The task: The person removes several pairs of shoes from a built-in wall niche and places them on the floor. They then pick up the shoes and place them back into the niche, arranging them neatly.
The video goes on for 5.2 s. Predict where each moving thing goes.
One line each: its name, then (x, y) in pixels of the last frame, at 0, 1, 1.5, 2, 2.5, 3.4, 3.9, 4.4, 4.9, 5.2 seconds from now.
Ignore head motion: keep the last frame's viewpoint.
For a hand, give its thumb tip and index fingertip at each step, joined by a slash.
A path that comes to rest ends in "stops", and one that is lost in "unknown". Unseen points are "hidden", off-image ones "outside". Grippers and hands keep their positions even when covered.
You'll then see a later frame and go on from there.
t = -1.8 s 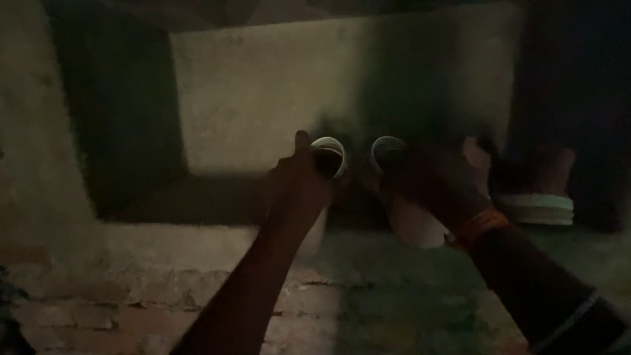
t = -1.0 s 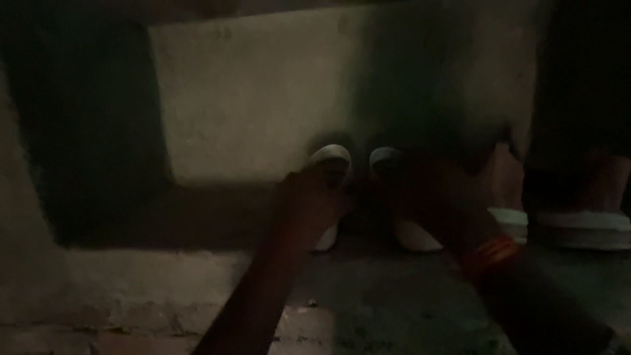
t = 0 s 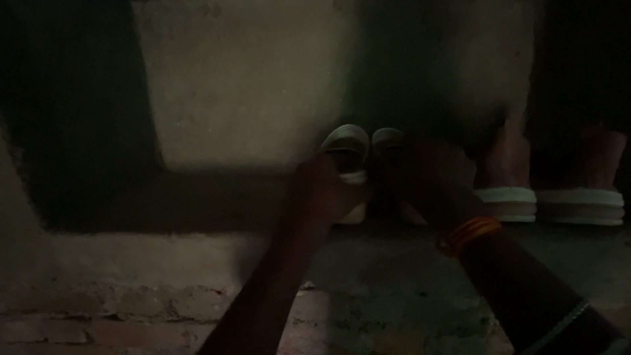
white platform sandal: (398, 176) (418, 174) (418, 174) (418, 174) hidden hidden hidden hidden hidden hidden
left hand: (373, 188)/(349, 163) (302, 184)/(256, 129) (288, 238)/(192, 158) outside unknown
right hand: (374, 156)/(406, 159) (398, 165)/(416, 120) (411, 192)/(440, 155) outside/(378, 228) unknown

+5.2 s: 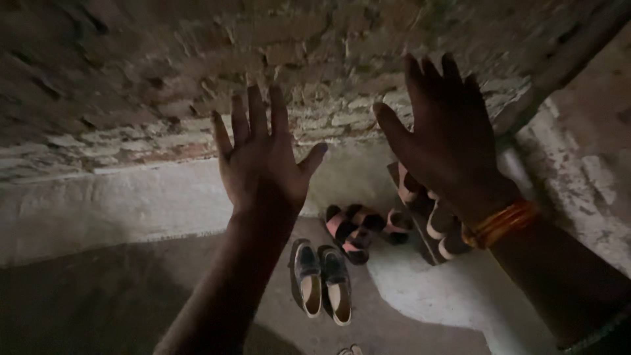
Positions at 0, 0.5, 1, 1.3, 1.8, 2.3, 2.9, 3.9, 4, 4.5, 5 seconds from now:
dark loafer with white sole: (308, 277) (308, 277) (308, 277) (308, 277) (308, 277) (308, 277) (302, 293) (300, 302) (299, 300) (312, 274) (362, 304)
dark loafer with white sole: (335, 284) (335, 284) (335, 284) (335, 284) (335, 284) (335, 284) (340, 280) (338, 276) (340, 271) (359, 245) (408, 249)
left hand: (323, 147)/(273, 86) (317, 194)/(281, 152) (321, 229)/(292, 198) (315, 246)/(290, 219) (319, 257)/(292, 236) (318, 281)/(296, 255) (321, 283)/(300, 258) (299, 277)/(297, 269) (294, 269)/(296, 267) (298, 253)/(300, 237) (324, 253)/(321, 226)
right hand: (380, 112)/(413, 53) (364, 166)/(384, 133) (343, 202)/(360, 173) (344, 224)/(357, 200) (342, 244)/(353, 231) (337, 273)/(347, 245) (344, 277)/(353, 258) (346, 260)/(346, 250) (345, 256)/(347, 249) (383, 230)/(380, 219) (426, 224)/(428, 199)

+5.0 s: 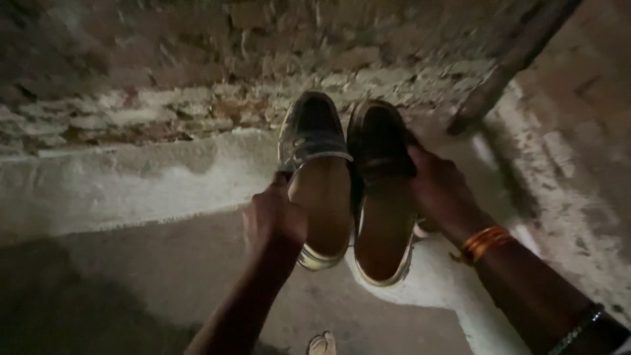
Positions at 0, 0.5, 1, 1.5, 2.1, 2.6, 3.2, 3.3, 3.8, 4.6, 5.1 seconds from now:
dark loafer with white sole: (317, 177) (499, 125) hidden hidden hidden hidden hidden hidden hidden hidden hidden
dark loafer with white sole: (383, 191) (547, 180) outside hidden hidden hidden hidden hidden hidden hidden hidden
left hand: (287, 202)/(285, 175) (370, 151)/(364, 133) outside unknown
right hand: (402, 173)/(404, 148) (571, 147)/(565, 94) outside unknown

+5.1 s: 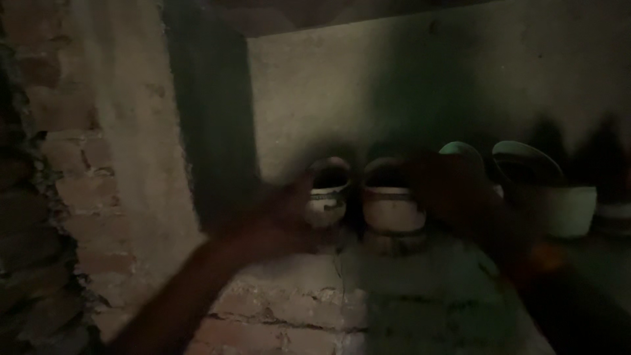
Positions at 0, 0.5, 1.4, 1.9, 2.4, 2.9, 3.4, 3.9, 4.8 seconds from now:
dark loafer with white sole: (326, 200) (329, 200) (328, 198) (339, 198) (342, 197) (344, 197) (338, 204) stops
dark loafer with white sole: (391, 204) (383, 200) (380, 199) (397, 197) (401, 200) (405, 202) (417, 204) stops
left hand: (340, 222)/(320, 172) (334, 239)/(321, 167) (348, 222)/(326, 177) (361, 226)/(349, 182) (361, 194)/(328, 168) (359, 196)/(351, 175) (419, 168)/(379, 143) (630, 150)/(544, 157) outside
right hand: (418, 190)/(407, 181) (370, 217)/(386, 169) (355, 219)/(404, 176) (386, 214)/(447, 181) (425, 193)/(419, 177) (431, 194)/(422, 158) (501, 167)/(533, 123) outside outside

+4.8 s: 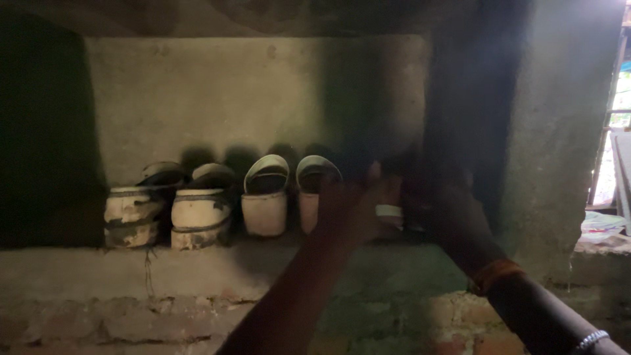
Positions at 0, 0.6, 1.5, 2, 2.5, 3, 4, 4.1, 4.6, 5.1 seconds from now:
white platform sandal: (315, 192) (315, 192) (319, 189) (322, 190) (332, 194) stops
left hand: (394, 233)/(394, 174) (348, 178)/(325, 171) (285, 207)/(282, 206) (305, 207)/(287, 204) (186, 156)/(137, 150) (169, 177)/(174, 193) (105, 198)/(41, 136) (92, 209)/(27, 143) outside outside
right hand: (407, 204)/(412, 185) (409, 180)/(404, 164) (304, 207)/(314, 187) (308, 207)/(322, 201) (247, 185)/(273, 172) (242, 187)/(257, 182) (215, 180)/(243, 136) (203, 187)/(231, 138) (102, 219)/(149, 151) outside

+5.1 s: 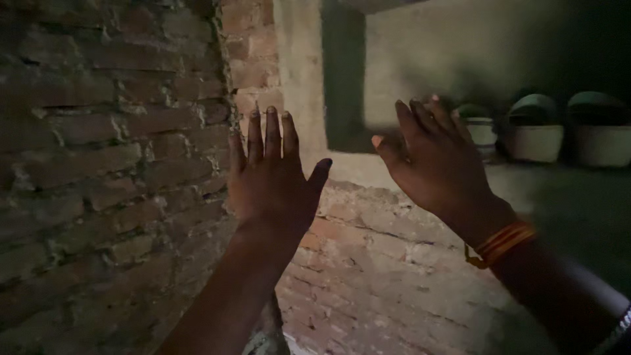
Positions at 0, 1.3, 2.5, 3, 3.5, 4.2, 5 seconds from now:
left hand: (325, 161)/(286, 108) (176, 248)/(138, 190) outside/(120, 308) outside/(127, 318) (164, 345)/(117, 302) outside outside
right hand: (378, 147)/(405, 103) (240, 212)/(267, 167) (219, 318)/(239, 272) (223, 327)/(238, 277) (213, 312)/(228, 268) outside/(196, 313) outside

